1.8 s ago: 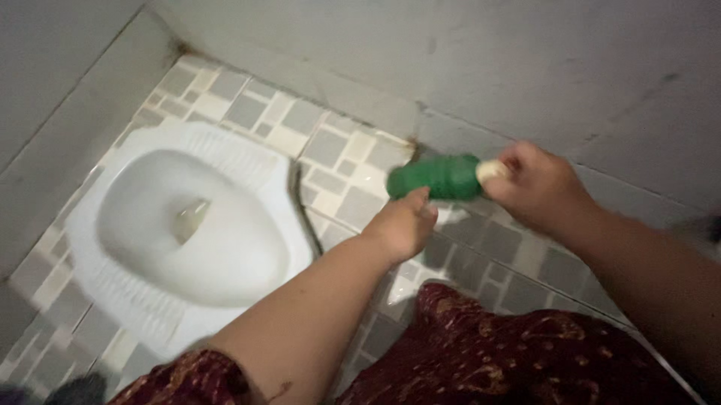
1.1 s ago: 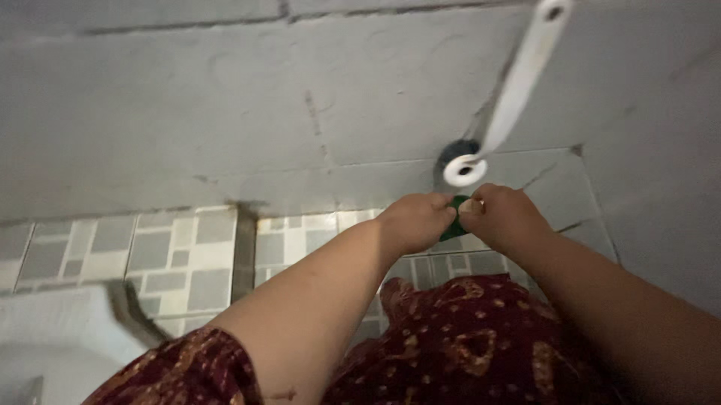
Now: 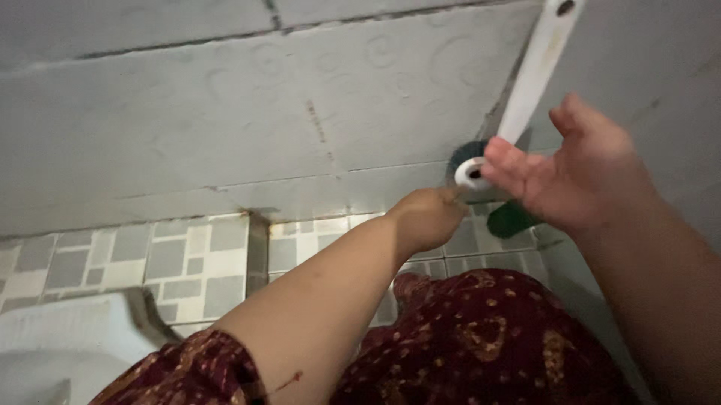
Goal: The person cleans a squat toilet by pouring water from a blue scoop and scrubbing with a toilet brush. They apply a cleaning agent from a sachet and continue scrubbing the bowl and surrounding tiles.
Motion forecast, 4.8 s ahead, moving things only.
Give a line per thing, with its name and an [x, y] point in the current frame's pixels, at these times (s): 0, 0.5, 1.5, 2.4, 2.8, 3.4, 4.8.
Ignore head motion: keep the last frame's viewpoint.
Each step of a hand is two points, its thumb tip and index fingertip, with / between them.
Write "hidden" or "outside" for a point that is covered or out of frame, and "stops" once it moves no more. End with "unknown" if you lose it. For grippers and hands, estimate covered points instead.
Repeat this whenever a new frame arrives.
white toilet brush: [520, 104] [492, 107] outside hidden hidden hidden hidden
left hand: [463, 210]/[466, 196] [337, 209]/[341, 191] outside unknown
right hand: [572, 101]/[542, 111] [513, 85]/[474, 92] outside unknown

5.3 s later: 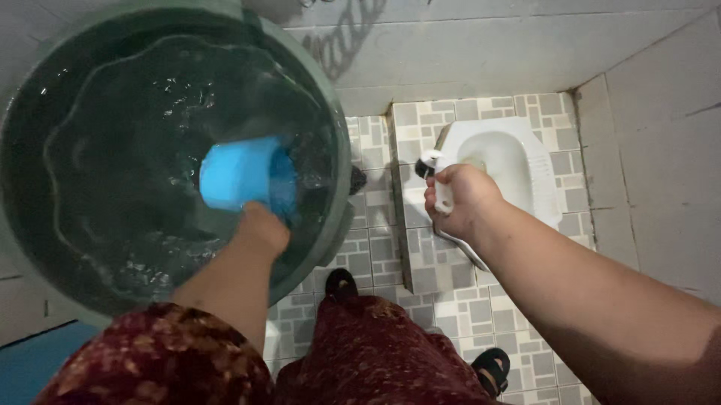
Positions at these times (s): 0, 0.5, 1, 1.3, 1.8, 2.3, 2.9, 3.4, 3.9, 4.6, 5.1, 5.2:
white toilet brush: [440, 185] [494, 144] [632, 108] [697, 131] [710, 149] [627, 170] [510, 176] [491, 201] [476, 183] [456, 210] [460, 173] [438, 194]
blue plastic water scoop: [248, 177] [312, 124] outside outside outside [620, 158] [491, 181] [475, 187] [443, 196] [431, 186] [415, 186] [404, 192]
left hand: [274, 211]/[263, 212] [321, 180]/[307, 187] [630, 197]/[594, 198] [720, 193]/[681, 199] [671, 206]/[643, 214] [576, 205]/[557, 214] [474, 210]/[461, 212] [462, 205]/[452, 209] [434, 216]/[429, 218] [425, 210]/[414, 208] [416, 208]/[408, 209] [409, 214]/[401, 216]
right hand: [441, 177]/[439, 173] [504, 140]/[494, 151] [625, 116]/[594, 120] [687, 140]/[679, 144] [707, 176]/[709, 164] [627, 192]/[638, 182] [508, 188]/[509, 182] [493, 213]/[497, 200] [478, 194]/[481, 179] [459, 226]/[461, 207] [457, 179]/[458, 185] [447, 203]/[448, 186]

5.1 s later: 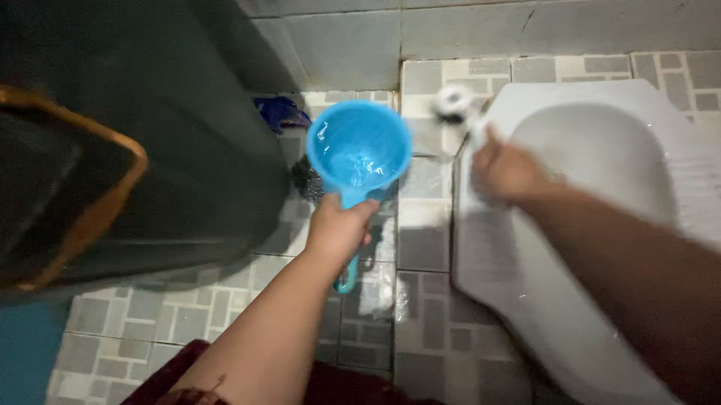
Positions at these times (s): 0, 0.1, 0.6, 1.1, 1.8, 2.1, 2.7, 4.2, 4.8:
white toilet brush: [479, 135] [436, 180] [458, 193] [472, 158] [462, 166] [481, 99] [470, 310] [446, 215] [443, 211]
blue plastic water scoop: [358, 152] [336, 166] [319, 200] [320, 196] [317, 203] stops
left hand: [372, 201]/[362, 204] [360, 215]/[348, 218] [338, 245]/[329, 249] [325, 235]/[304, 232] [418, 267]/[417, 222] [411, 297]/[421, 249] [441, 296]/[427, 228] [440, 235]/[430, 194] [441, 222]/[435, 181]
right hand: [471, 147]/[478, 162] [451, 196]/[457, 164] [475, 234]/[480, 197] [476, 181]/[484, 148] [479, 195]/[483, 163] [484, 122]/[496, 90] [485, 364]/[479, 312] [446, 274]/[451, 226] [436, 266]/[449, 223]

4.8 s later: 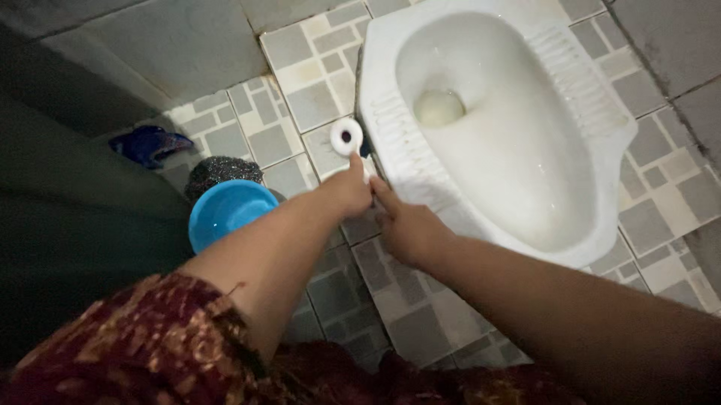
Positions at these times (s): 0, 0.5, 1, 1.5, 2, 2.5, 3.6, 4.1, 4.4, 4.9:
white toilet brush: [368, 174] [377, 180] [389, 230] [469, 295] [444, 255] [581, 320] [572, 315] [513, 294] [537, 355] [514, 312]
left hand: [372, 187]/[349, 150] [382, 197]/[356, 155] [398, 238]/[367, 206] [476, 331]/[443, 270] [461, 304]/[427, 224] [501, 400]/[491, 298] outside/[460, 313] outside/[439, 325] outside/[429, 368] [491, 384]/[457, 291]
right hand: [385, 229]/[379, 183] [386, 213]/[384, 178] [406, 264]/[399, 229] [518, 337]/[488, 292] [464, 288]/[441, 252] [634, 358]/[597, 319] [618, 348]/[578, 315] [550, 328]/[516, 295] [559, 375]/[525, 332] [563, 345]/[519, 308]

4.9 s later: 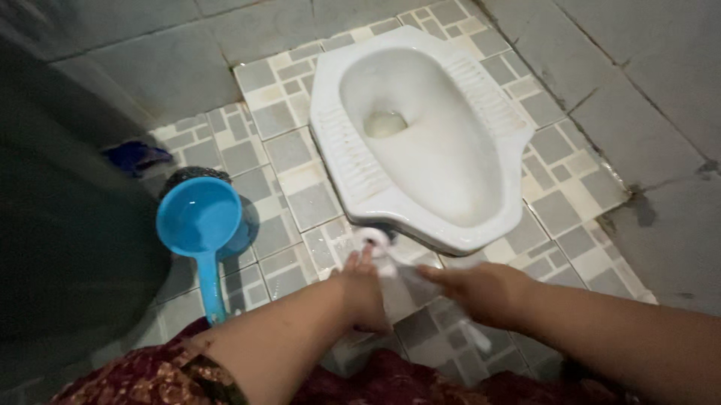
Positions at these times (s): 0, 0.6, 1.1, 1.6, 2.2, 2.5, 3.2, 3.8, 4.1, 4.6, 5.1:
white toilet brush: [412, 271] [403, 257] [445, 227] [382, 163] [369, 119] [405, 166] [407, 131] [486, 173] [499, 161] [481, 109] [422, 117]
left hand: [389, 330]/[370, 259] [385, 307]/[363, 223] [401, 247]/[374, 187] [387, 207]/[347, 151] [415, 218]/[370, 164] [403, 235]/[364, 173] [441, 264]/[409, 195] [516, 257]/[470, 206] [493, 239]/[446, 196] [420, 217]/[353, 178] [428, 213]/[358, 163]
right hand: [449, 294]/[419, 269] [434, 280]/[415, 256] [469, 260]/[450, 227] [397, 184]/[387, 157] [378, 139]/[376, 115] [423, 187]/[422, 169] [416, 137]/[410, 125] [514, 188]/[491, 169] [517, 179]/[494, 156] [503, 118]/[487, 110] [436, 118]/[425, 115]

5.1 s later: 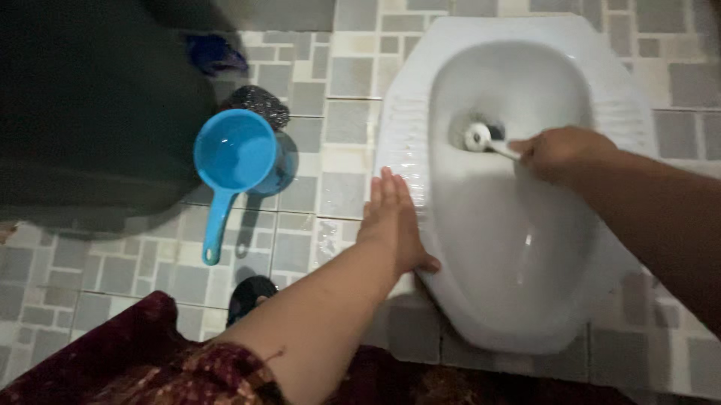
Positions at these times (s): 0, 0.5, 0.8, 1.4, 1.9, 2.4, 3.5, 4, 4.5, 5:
white toilet brush: [507, 150] [519, 118] [506, 121] [484, 138] [471, 142] [462, 122] [465, 157] [467, 170] [574, 196] [488, 147]
left hand: [438, 271]/[393, 174] [427, 269]/[384, 174] [425, 268]/[383, 171] [422, 264]/[382, 166] unknown
right hand: [522, 159]/[514, 149] [551, 133]/[541, 119] [527, 132]/[525, 117] [491, 148]/[484, 155] [482, 134]/[469, 143] [459, 131]/[446, 136] [475, 176]/[476, 169] [473, 192]/[487, 168] [611, 235]/[599, 201] [508, 150]/[496, 141]

